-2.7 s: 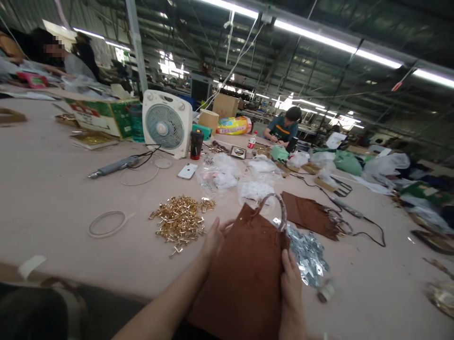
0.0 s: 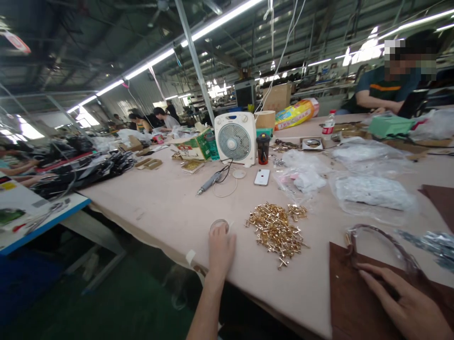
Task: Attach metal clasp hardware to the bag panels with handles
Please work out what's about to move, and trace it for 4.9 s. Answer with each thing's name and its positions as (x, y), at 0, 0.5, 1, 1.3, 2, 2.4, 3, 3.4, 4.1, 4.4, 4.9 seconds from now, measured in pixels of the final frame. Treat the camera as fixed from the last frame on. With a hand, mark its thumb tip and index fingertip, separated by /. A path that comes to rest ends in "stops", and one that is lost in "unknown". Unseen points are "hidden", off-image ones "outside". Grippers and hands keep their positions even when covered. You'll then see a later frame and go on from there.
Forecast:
brown bag panel with handle: (379, 304) (405, 326) stops
thin white tape roll: (219, 229) (254, 253) (259, 258) (255, 259) (254, 258) (221, 238) stops
gold twist clasp: hidden hidden hidden hidden hidden hidden (286, 253) (339, 257) (358, 250) stops
left hand: (232, 235)/(230, 225) (261, 272)/(266, 263) (265, 278)/(270, 270) (264, 275)/(271, 264) (270, 266)/(274, 272) (236, 240)/(241, 231) (293, 269)/(298, 273) (337, 248)/(335, 243) (356, 247)/(357, 248) (354, 247)/(355, 249) (352, 246)/(350, 250)
right hand: (364, 282)/(360, 268) (323, 283)/(317, 272) (280, 272)/(273, 265) (280, 276)/(275, 274) (278, 278)/(275, 283) (320, 256)/(319, 255) (341, 258)/(339, 256) (381, 256)/(377, 255) (371, 257)/(363, 251) (364, 256)/(360, 253) (368, 255)/(361, 246)

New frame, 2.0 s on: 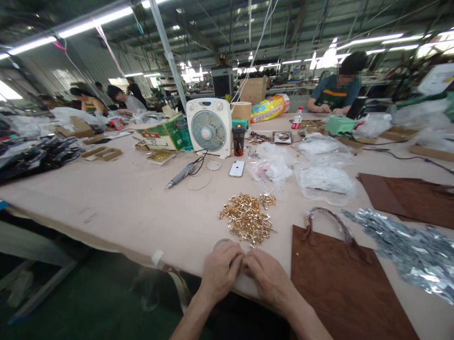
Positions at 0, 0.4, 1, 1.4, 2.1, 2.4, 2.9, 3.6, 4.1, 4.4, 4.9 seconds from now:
thin white tape roll: (225, 250) (191, 234) stops
gold twist clasp: hidden hidden (255, 241) (298, 239) (313, 231) (311, 230) (311, 232) (307, 225) (313, 228) (323, 232) (319, 231)
left hand: (240, 256)/(244, 261) (207, 235)/(213, 225) (261, 255)/(265, 258) (298, 231)/(296, 227) (312, 228)/(312, 229) (310, 228)/(311, 230) (309, 228)/(307, 231) (309, 226)/(306, 234) (313, 230)/(310, 229) (328, 241)/(317, 229) (319, 234)/(319, 229)
right hand: (247, 266)/(244, 271) (283, 240)/(283, 239) (300, 239)/(299, 237) (329, 233)/(326, 233) (322, 235)/(316, 231) (317, 235)/(314, 233) (320, 234)/(315, 227) (314, 233)/(303, 224) (319, 230)/(310, 226) (328, 229)/(319, 231) (322, 233)/(309, 227)

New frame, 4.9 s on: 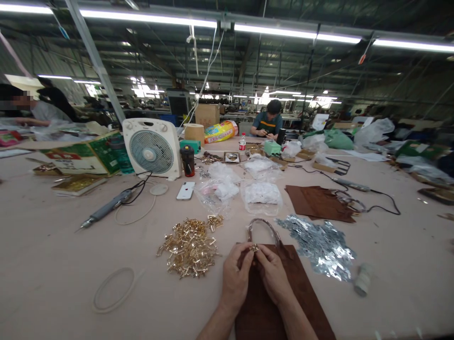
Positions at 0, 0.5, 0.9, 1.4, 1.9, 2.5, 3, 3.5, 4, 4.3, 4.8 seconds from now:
brown bag panel with handle: (278, 293) (278, 293) (278, 293) (278, 293) (278, 293) (278, 293) (266, 298) (268, 293) stops
gold twist clasp: (254, 247) (252, 249) (251, 249) (252, 251) (255, 255) (266, 252) (275, 250) (282, 246) (285, 248) (281, 250) (276, 251)
left hand: (252, 252)/(254, 246) (248, 249)/(251, 243) (251, 254)/(253, 241) (250, 252)/(253, 246) (253, 258)/(256, 251) (254, 258)/(261, 257) (238, 250)/(236, 239) (258, 246)/(256, 241) (251, 241)/(269, 247) stops
right hand: (255, 250)/(248, 245) (256, 255)/(251, 249) (256, 254)/(252, 246) (257, 255)/(254, 257) (261, 253)/(257, 256) (262, 253)/(252, 250) (278, 252)/(279, 240) (285, 250)/(282, 244) (289, 251)/(287, 245) (284, 253)/(281, 247) (283, 255)/(276, 249)

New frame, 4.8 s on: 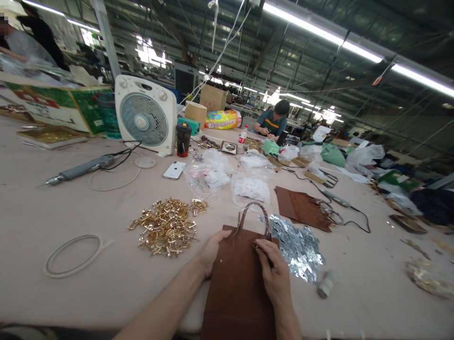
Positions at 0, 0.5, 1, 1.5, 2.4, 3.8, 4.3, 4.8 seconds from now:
brown bag panel with handle: (240, 281) (241, 281) (241, 279) (241, 280) (242, 283) (235, 280) (239, 271) (243, 262)
left hand: (233, 234)/(247, 241) (233, 234)/(246, 240) (234, 235)/(247, 241) (233, 234)/(247, 243) (234, 232)/(243, 235) (235, 245)/(238, 235) unknown
right hand: (261, 251)/(256, 243) (260, 250)/(253, 242) (258, 252)/(252, 243) (255, 251)/(251, 242) (259, 269)/(253, 245) (259, 256)/(260, 245) (207, 219)/(201, 213) (202, 219)/(200, 218)

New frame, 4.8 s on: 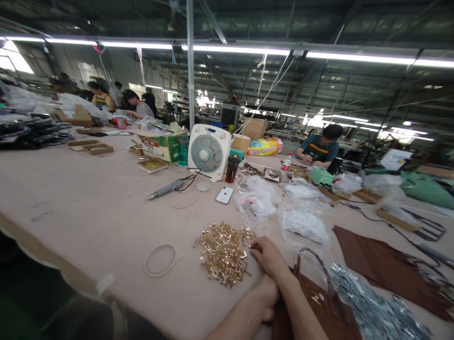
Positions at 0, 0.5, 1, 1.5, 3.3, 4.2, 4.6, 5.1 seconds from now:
brown bag panel with handle: (316, 319) outside outside outside (311, 314) (315, 332) outside outside
gold twist clasp: (318, 298) (331, 301) hidden hidden (318, 301) (320, 293) (320, 289) (303, 292)
left hand: (287, 269)/(297, 279) (307, 293)/(305, 283) (307, 288)/(304, 291) (302, 278)/(304, 277) (280, 260)/(289, 267) unknown
right hand: (255, 250)/(253, 248) (282, 251)/(281, 245) (325, 310)/(318, 298) (318, 309)/(316, 301) (265, 250)/(262, 244) (256, 236)/(256, 237) (358, 288)/(356, 285) (367, 317)/(365, 312)

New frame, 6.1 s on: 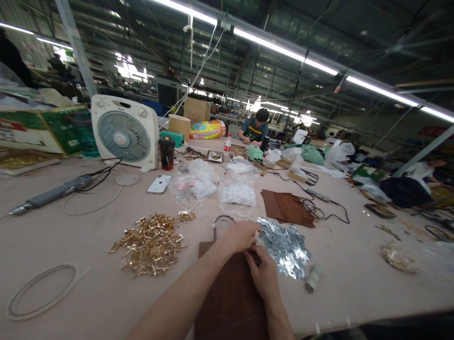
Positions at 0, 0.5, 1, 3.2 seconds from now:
brown bag panel with handle: (234, 291) (236, 292) (233, 292) (191, 282)
left hand: (256, 238)/(261, 234) (242, 237)/(243, 233) (246, 237)/(238, 242) unknown
right hand: (247, 252)/(246, 251) (254, 245)/(254, 244) (252, 245)/(252, 245) (235, 259)/(221, 257)

